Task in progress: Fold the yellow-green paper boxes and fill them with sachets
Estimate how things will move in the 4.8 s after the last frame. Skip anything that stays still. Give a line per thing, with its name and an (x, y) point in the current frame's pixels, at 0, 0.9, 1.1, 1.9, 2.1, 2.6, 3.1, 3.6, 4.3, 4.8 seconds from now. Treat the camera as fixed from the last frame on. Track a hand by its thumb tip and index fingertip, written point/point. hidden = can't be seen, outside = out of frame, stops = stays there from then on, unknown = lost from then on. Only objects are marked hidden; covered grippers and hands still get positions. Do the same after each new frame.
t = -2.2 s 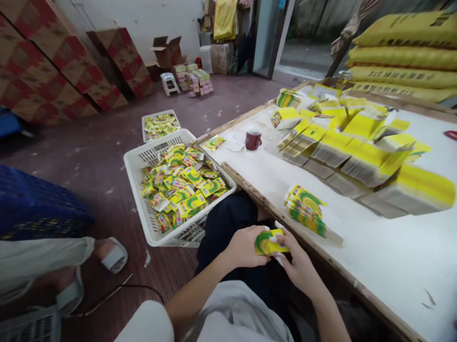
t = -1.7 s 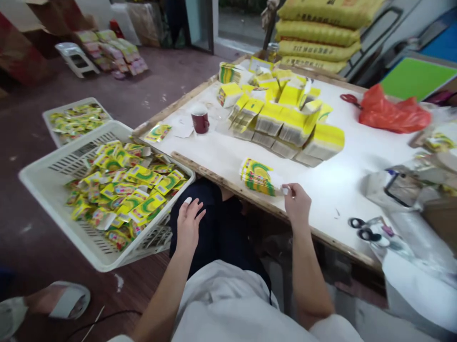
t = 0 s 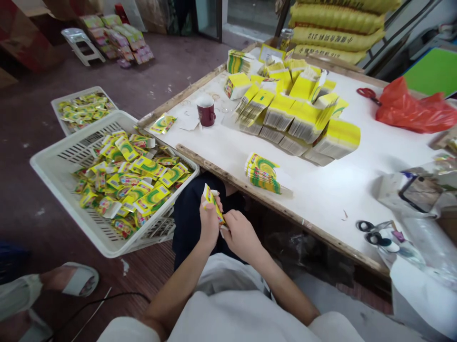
yellow-green paper box: (214, 206) (237, 212) (240, 220) (235, 215) (234, 215) (233, 212) (157, 169) stops
yellow-green paper box: hidden hidden hidden hidden hidden (262, 167) (264, 166) (249, 178) (229, 212) (234, 213)
left hand: (204, 204)/(218, 197) (241, 233)/(236, 205) (242, 235)/(240, 206) (235, 229)/(235, 203) (233, 225)/(232, 208) (235, 225)/(230, 197) (200, 191)/(169, 177) (227, 213)/(222, 191) (222, 207)/(221, 202) (241, 230)/(234, 206)
right hand: (225, 224)/(224, 227) (248, 211)/(251, 192) (242, 211)/(234, 200) (239, 214)/(239, 194) (239, 217)/(240, 196) (234, 223)/(232, 207) (274, 179)/(276, 176) (258, 194)/(264, 191) (247, 214)/(243, 212) (245, 212)/(255, 192)

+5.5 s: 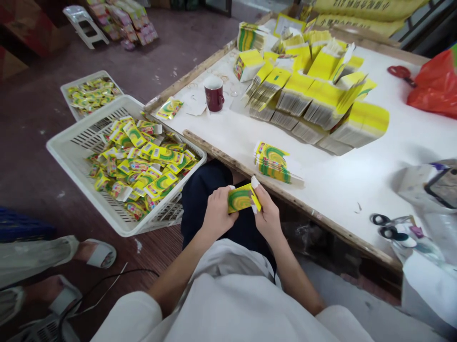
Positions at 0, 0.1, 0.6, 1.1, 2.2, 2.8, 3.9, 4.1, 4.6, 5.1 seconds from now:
yellow-green paper box: (243, 198) (239, 200) (237, 193) (170, 159) (170, 159) (170, 159) (170, 159) hidden hidden hidden
yellow-green paper box: hidden hidden (273, 154) (276, 154) (239, 200) (246, 206) (237, 198) (172, 158) (169, 162) (169, 162)
yellow-green paper box: hidden hidden hidden hidden hidden hidden (272, 155) (273, 155) (275, 159) (223, 196)
left hand: (234, 210)/(235, 190) (235, 210)/(233, 192) (234, 203)/(226, 184) (218, 186)/(206, 176) (218, 201)/(231, 186) (246, 219)/(244, 197) (235, 209)/(231, 188) (166, 174)/(175, 168) (219, 190)/(223, 180) (225, 188)/(227, 192)
right hand: (251, 204)/(245, 187) (250, 205)/(242, 191) (246, 204)/(252, 180) (280, 167)/(287, 165) (260, 201)/(257, 205) (242, 198)/(238, 186) (245, 205)/(247, 184) (275, 172)/(279, 164) (276, 173)/(286, 169) (231, 215)/(235, 203)

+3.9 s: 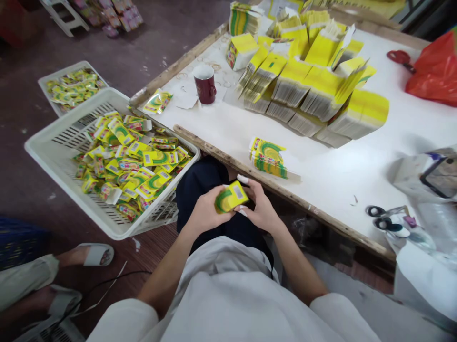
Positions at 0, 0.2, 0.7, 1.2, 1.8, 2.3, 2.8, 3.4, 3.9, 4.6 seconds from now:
yellow-green paper box: (231, 197) (160, 157) (158, 162) stops
yellow-green paper box: (268, 150) (268, 150) (271, 154) (216, 195) (231, 206) (236, 199) (232, 197) (228, 193) (140, 150) (140, 150)
yellow-green paper box: hidden hidden hidden hidden hidden hidden hidden (267, 151) (272, 149) (214, 191)
left hand: (229, 208)/(225, 185) (153, 175)/(164, 167) (211, 189)/(216, 178) (219, 188)/(221, 190) (238, 231)/(235, 189) (238, 213)/(231, 188) (230, 209)/(228, 186) (227, 201)/(214, 177) (214, 187)/(195, 172) (201, 195)/(220, 186)
right hand: (240, 203)/(241, 181) (271, 167)/(275, 158) (271, 169)/(282, 164) (226, 214)/(229, 201) (246, 205)/(238, 205) (240, 194)/(231, 188) (241, 201)/(232, 189) (237, 196)/(243, 175) (275, 161)/(284, 161) (225, 212)/(234, 201)

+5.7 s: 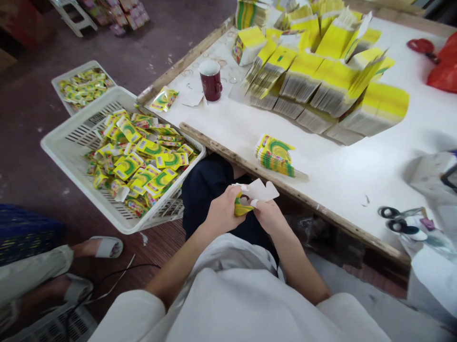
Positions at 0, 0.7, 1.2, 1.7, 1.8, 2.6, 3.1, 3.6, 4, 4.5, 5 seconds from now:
yellow-green paper box: (246, 201) (240, 201) (241, 198) (168, 154) (150, 150) stops
yellow-green paper box: hidden hidden (275, 149) (277, 149) (276, 150) (217, 193) (236, 197) (249, 206) (244, 206) (238, 204) (223, 182)
left hand: (243, 210)/(243, 188) (235, 212)/(236, 192) (241, 211)/(242, 189) (193, 174)/(153, 162) (187, 172)/(149, 162) (211, 191)/(224, 193) (211, 197)/(231, 183) (251, 219)/(246, 191) (247, 220)/(248, 200) (238, 217)/(236, 197) (228, 193)/(214, 175)
right hand: (246, 202)/(242, 186) (250, 207)/(241, 195) (245, 210)/(237, 193) (280, 166)/(283, 162) (283, 160)/(289, 159) (223, 217)/(234, 206) (263, 197)/(256, 200) (247, 197)/(243, 183) (244, 205)/(241, 186) (248, 212)/(237, 201) (250, 198)/(257, 173)

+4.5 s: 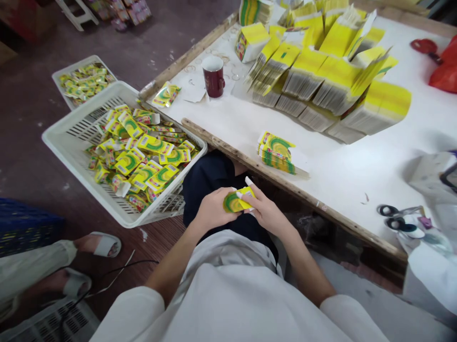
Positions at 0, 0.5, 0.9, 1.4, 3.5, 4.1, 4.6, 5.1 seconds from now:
yellow-green paper box: (239, 199) (225, 177) (174, 157) stops
yellow-green paper box: hidden (279, 144) (279, 146) (273, 151) (224, 187) (223, 198) (240, 191) (246, 199)
left hand: (239, 212)/(237, 192) (230, 187)/(216, 169) (206, 174)/(210, 173) (227, 184)/(230, 171) (222, 180)/(238, 179) (238, 191)/(228, 186) (219, 196)/(218, 159) (250, 213)/(246, 185)
right hand: (249, 207)/(238, 196) (251, 193)/(259, 168) (283, 157)/(289, 154) (278, 167)/(285, 162) (234, 207)/(246, 197) (238, 206)/(240, 201) (261, 195)/(257, 196) (247, 193)/(243, 183)

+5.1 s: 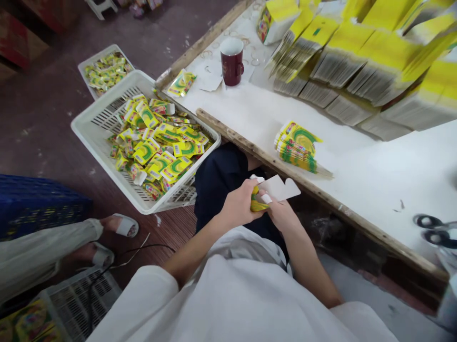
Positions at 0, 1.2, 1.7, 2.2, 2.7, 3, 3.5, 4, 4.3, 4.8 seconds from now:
yellow-green paper box: (263, 197) (256, 188) (180, 147) stops
yellow-green paper box: hidden (301, 136) (301, 139) (304, 138) (230, 180) (250, 181) (241, 177) (251, 177) (251, 179) (252, 197)
left hand: (263, 210)/(261, 181) (254, 203)/(255, 180) (208, 158)/(170, 143) (256, 190)/(249, 169) (209, 175)/(237, 173) (239, 175)/(241, 175) (252, 180)/(239, 165) (247, 177)/(247, 175) (245, 175)/(243, 172) (248, 221)/(248, 176)
right hand: (262, 189)/(257, 179) (262, 196)/(255, 190) (316, 154)/(322, 148) (307, 157)/(324, 153) (238, 209)/(247, 192) (271, 186)/(266, 187) (253, 196)/(248, 182) (257, 191)/(256, 180) (260, 188)/(256, 183) (267, 198)/(252, 201)

